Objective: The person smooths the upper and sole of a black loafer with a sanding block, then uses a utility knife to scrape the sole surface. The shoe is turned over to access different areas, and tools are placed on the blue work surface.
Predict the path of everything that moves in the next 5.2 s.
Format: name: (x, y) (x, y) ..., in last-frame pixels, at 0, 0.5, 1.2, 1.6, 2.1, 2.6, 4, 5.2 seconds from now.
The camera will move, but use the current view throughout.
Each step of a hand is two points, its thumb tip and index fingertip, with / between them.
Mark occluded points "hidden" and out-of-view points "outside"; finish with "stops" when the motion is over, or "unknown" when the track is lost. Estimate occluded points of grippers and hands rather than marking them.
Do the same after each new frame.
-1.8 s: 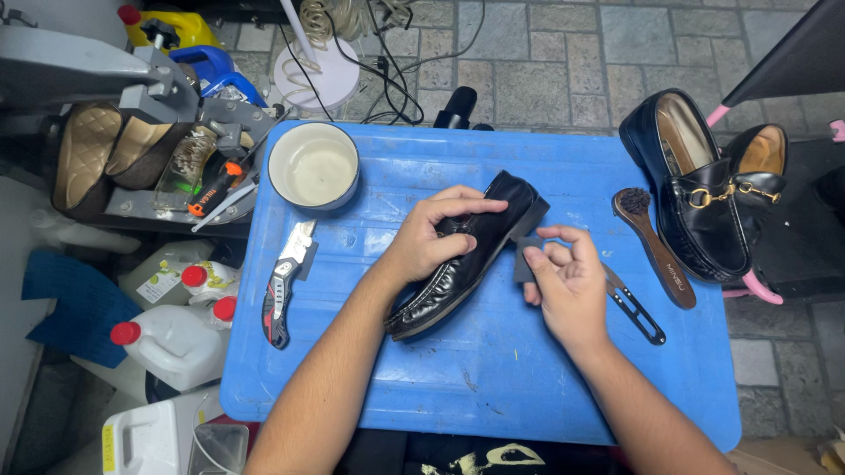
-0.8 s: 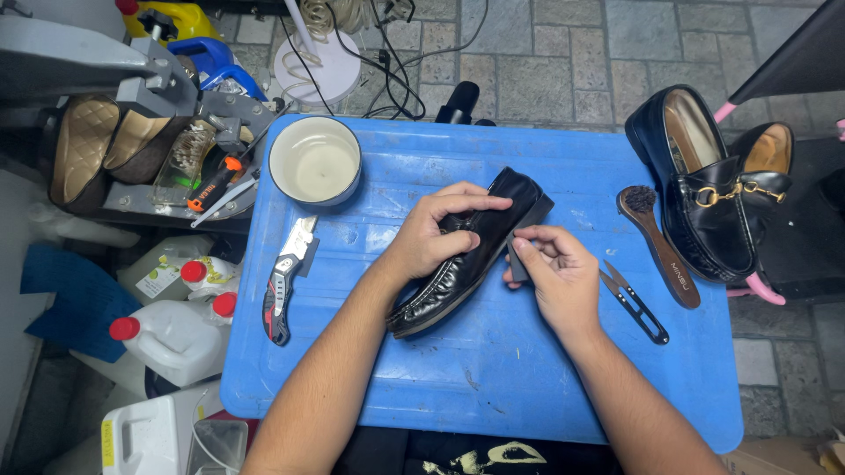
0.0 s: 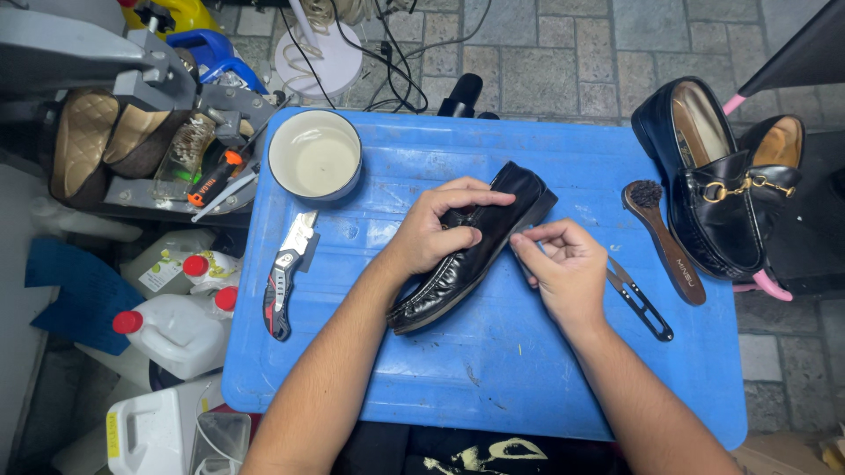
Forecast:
small dark gray sanding block: (520, 260) (516, 265) (522, 272) (538, 242) (527, 252) (515, 246) (508, 253) (515, 237)
right hand: (516, 242)/(526, 241) (513, 245)/(519, 246) (519, 258)/(512, 247) (530, 274)/(536, 218) (533, 264)/(524, 244) (522, 254)/(516, 239) (501, 278)/(497, 263) (501, 275)/(496, 256)

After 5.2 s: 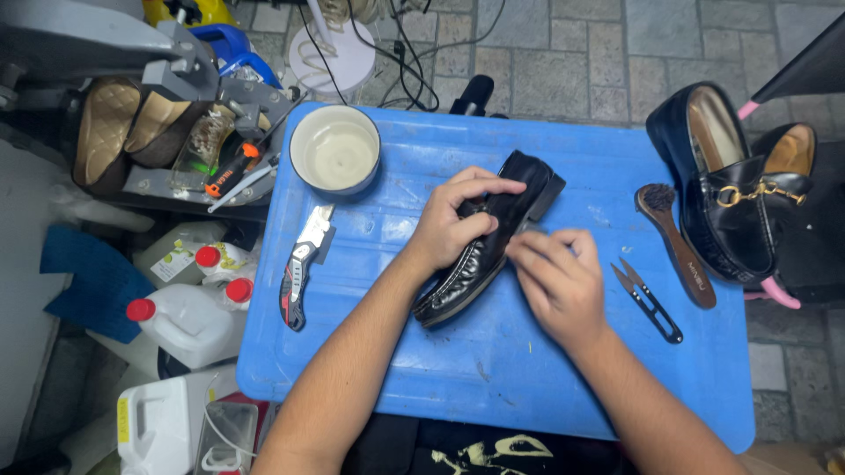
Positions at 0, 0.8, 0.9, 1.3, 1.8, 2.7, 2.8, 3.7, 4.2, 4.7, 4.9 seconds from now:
small dark gray sanding block: (531, 231) (536, 235) (531, 246) (535, 236) (527, 248) (529, 268) (570, 249) (533, 286) (517, 277) (508, 283) (507, 283)
right hand: (516, 269)/(511, 250) (519, 272)/(512, 252) (517, 274)/(509, 255) (521, 264)/(514, 245) (519, 270)/(510, 251) (530, 293)/(517, 273) (573, 268)/(569, 253) (542, 303)/(547, 285) (524, 285)/(518, 270) (501, 287)/(503, 275) (498, 287)/(500, 275)

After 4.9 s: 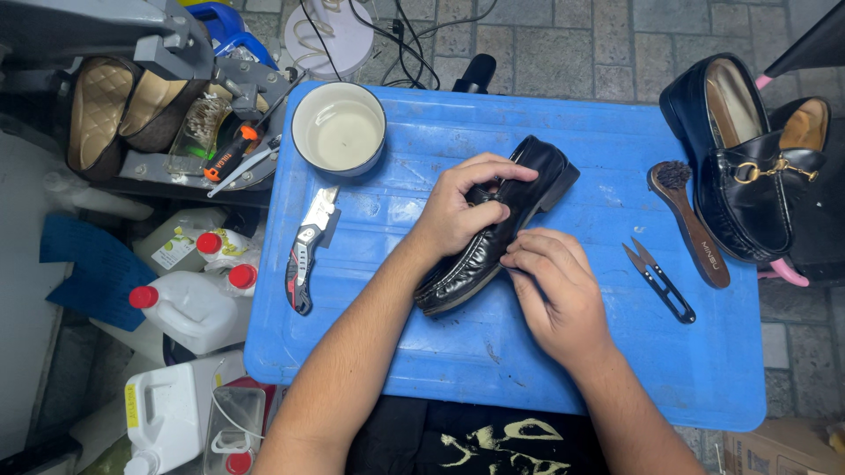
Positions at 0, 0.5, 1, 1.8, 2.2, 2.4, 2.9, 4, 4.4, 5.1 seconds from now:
black leather loafer with gold horsebit: (498, 227) (498, 226) (499, 228) (498, 223) (497, 225) (497, 224) (497, 226) (513, 230) (525, 241) (523, 224)
small dark gray sanding block: (518, 268) (517, 266) (519, 264) (515, 269) (513, 272) hidden hidden (561, 234) (569, 232) (583, 233)
left hand: (501, 214)/(528, 177) (499, 215)/(527, 177) (499, 215)/(527, 177) (499, 213)/(527, 176) (499, 213)/(527, 176) (500, 212)/(527, 176) (496, 212)/(526, 174) (499, 212)/(530, 171) (523, 251)/(532, 204) (510, 225)/(526, 192)
right hand: (508, 272)/(510, 259) (512, 270)/(506, 261) (525, 276)/(505, 261) (512, 275)/(497, 264) (520, 279)/(498, 265) (514, 274)/(498, 265) (524, 269)/(505, 257) (570, 227)/(569, 215) (578, 227)/(579, 216) (589, 230)/(598, 218)

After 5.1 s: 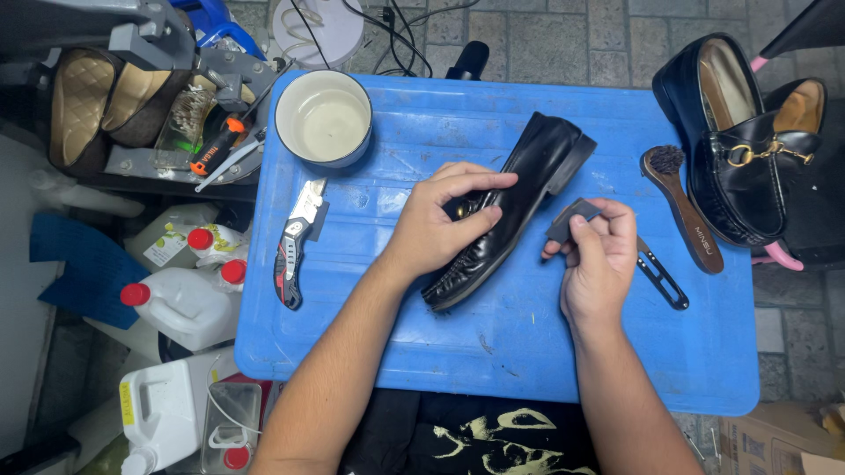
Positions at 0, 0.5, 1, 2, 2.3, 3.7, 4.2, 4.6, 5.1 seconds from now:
black leather loafer with gold horsebit: (510, 214) (508, 219) (508, 219) (538, 235) (535, 247) (523, 259) (524, 264) stops
small dark gray sanding block: (572, 222) (599, 212) (581, 207) (568, 211) (550, 218) hidden (527, 225) (528, 229) (527, 220)
left hand: (497, 215)/(512, 181) (524, 365)/(557, 355) outside (539, 312)/(500, 260) (542, 151)/(515, 119) (488, 191)/(498, 166) (491, 190)/(499, 166) (493, 193)/(508, 170) (495, 193)/(506, 171)
right hand: (578, 219)/(587, 207) (607, 200)/(613, 189) (591, 208)/(597, 202) (576, 233)/(581, 221) (562, 239)/(562, 228) (538, 266)/(532, 257) (543, 248)/(542, 235) (536, 251)/(532, 239) (535, 235)/(533, 226)

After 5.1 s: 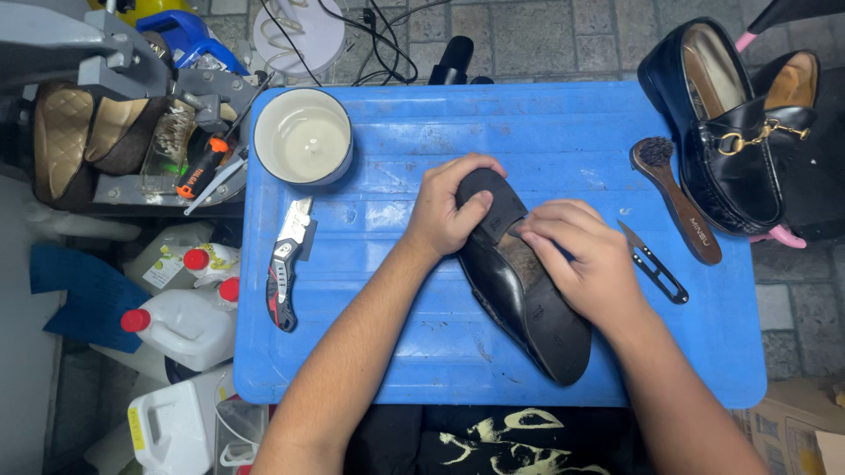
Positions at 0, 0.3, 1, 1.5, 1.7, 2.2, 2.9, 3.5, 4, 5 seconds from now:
black leather loafer with gold horsebit: (520, 274) (521, 274) (516, 277) (519, 278) (519, 280) (518, 285) (519, 284) (525, 277) (521, 278) (519, 293)
small dark gray sanding block: (520, 226) (524, 229) (538, 256) hidden hidden hidden hidden (558, 246) (546, 242) (537, 261)
left hand: (485, 198)/(496, 174) (487, 198)/(496, 173) (487, 196)/(497, 174) (490, 196)/(500, 174) (492, 199)/(502, 177) (491, 197)/(502, 176) (491, 201)/(501, 177) (489, 194)/(498, 169) (476, 207)/(491, 187) (492, 207)/(502, 198)
right hand: (530, 241)/(527, 231) (536, 246)/(533, 236) (542, 259)/(539, 248) (531, 246)/(531, 233) (531, 240)/(530, 227) (528, 256)/(524, 243) (533, 271)/(527, 256) (575, 262)/(567, 252) (554, 248)/(551, 224) (532, 252)/(537, 247)

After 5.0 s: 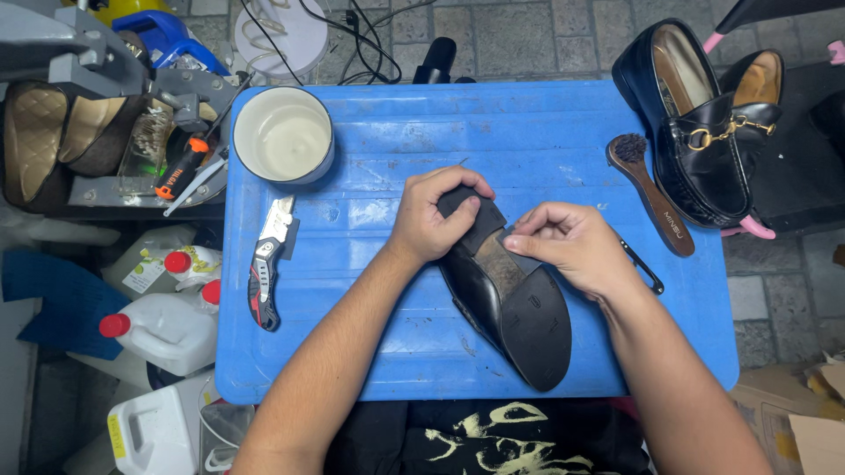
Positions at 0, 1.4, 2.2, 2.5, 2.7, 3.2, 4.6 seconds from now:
small dark gray sanding block: (520, 253) (539, 279) (523, 262) (519, 267) (529, 280) (526, 287) (515, 273)
right hand: (515, 245)/(520, 240) (526, 265)/(539, 265) (516, 250)/(529, 253) (514, 262)/(529, 263) (523, 274)/(538, 275) (515, 279)/(531, 280) (489, 273)/(506, 274)

